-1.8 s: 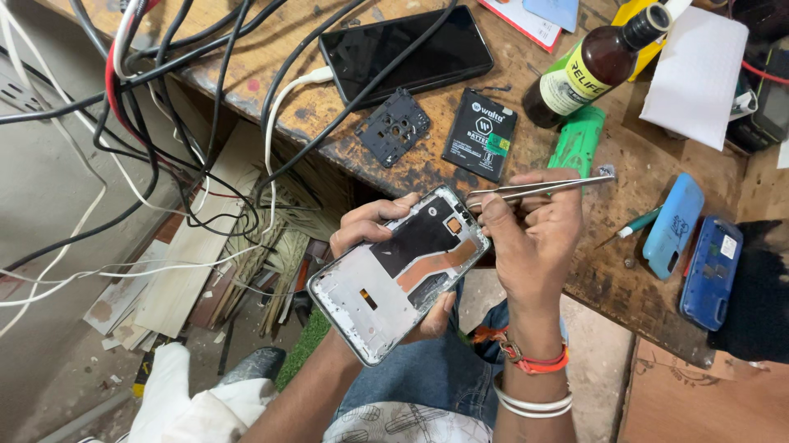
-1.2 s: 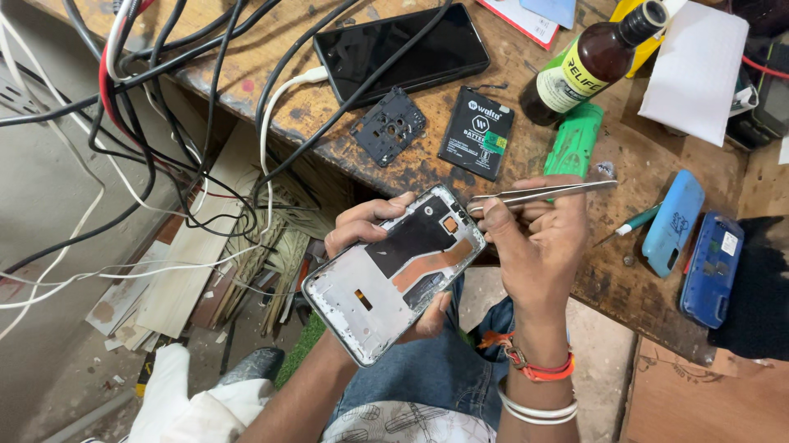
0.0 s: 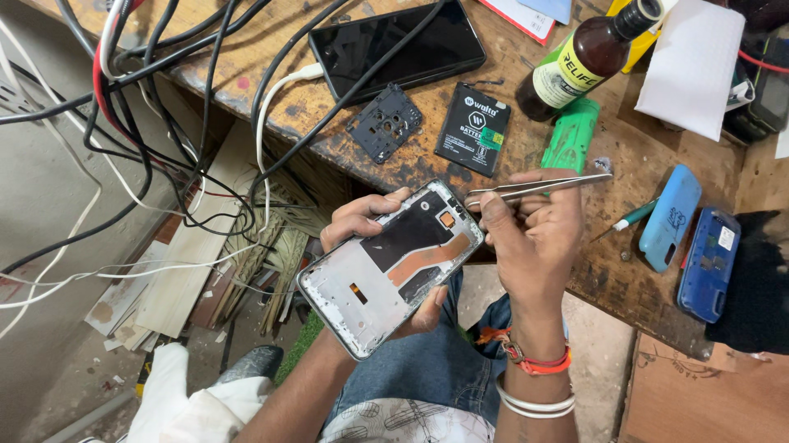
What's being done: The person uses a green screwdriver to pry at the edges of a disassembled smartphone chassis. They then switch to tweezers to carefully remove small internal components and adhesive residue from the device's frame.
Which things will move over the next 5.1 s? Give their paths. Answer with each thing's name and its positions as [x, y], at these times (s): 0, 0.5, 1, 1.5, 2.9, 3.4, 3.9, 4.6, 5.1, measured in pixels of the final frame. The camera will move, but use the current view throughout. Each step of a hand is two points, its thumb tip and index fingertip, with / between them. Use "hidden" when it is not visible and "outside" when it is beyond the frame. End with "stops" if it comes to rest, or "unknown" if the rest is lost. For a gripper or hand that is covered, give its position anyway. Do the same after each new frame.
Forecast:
metal tweezers: [540, 186] [536, 180] [540, 185] [539, 180] [515, 163] [518, 179] [514, 163] [517, 179] [520, 180]
right hand: [492, 193]/[520, 180] [483, 188]/[514, 172] [487, 187]/[517, 170] [487, 186]/[514, 173] [469, 175]/[500, 158] stops

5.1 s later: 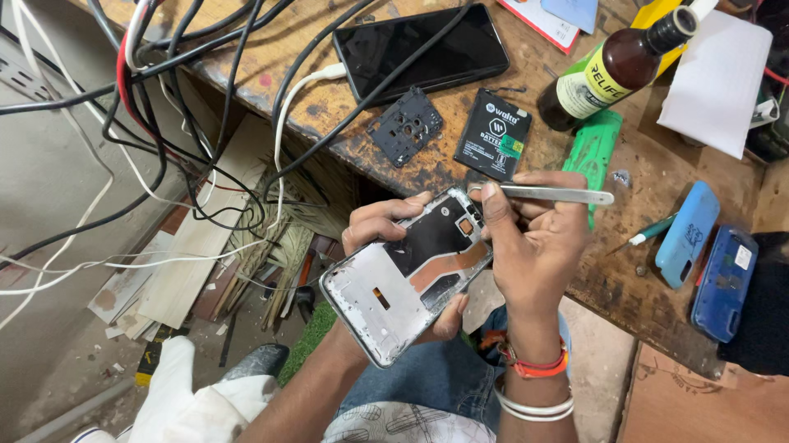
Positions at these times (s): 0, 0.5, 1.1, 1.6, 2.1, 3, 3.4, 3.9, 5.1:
metal tweezers: [542, 193] [543, 203] [539, 189] [536, 184] [545, 188] [537, 187] [550, 193] [568, 215] [574, 222]
right hand: [488, 183]/[519, 173] [491, 192]/[522, 184] [488, 186]/[520, 175] [481, 184]/[513, 174] [492, 181]/[525, 173] [486, 179]/[520, 172] [500, 189]/[536, 180] [514, 211]/[550, 205] [522, 219]/[554, 211]

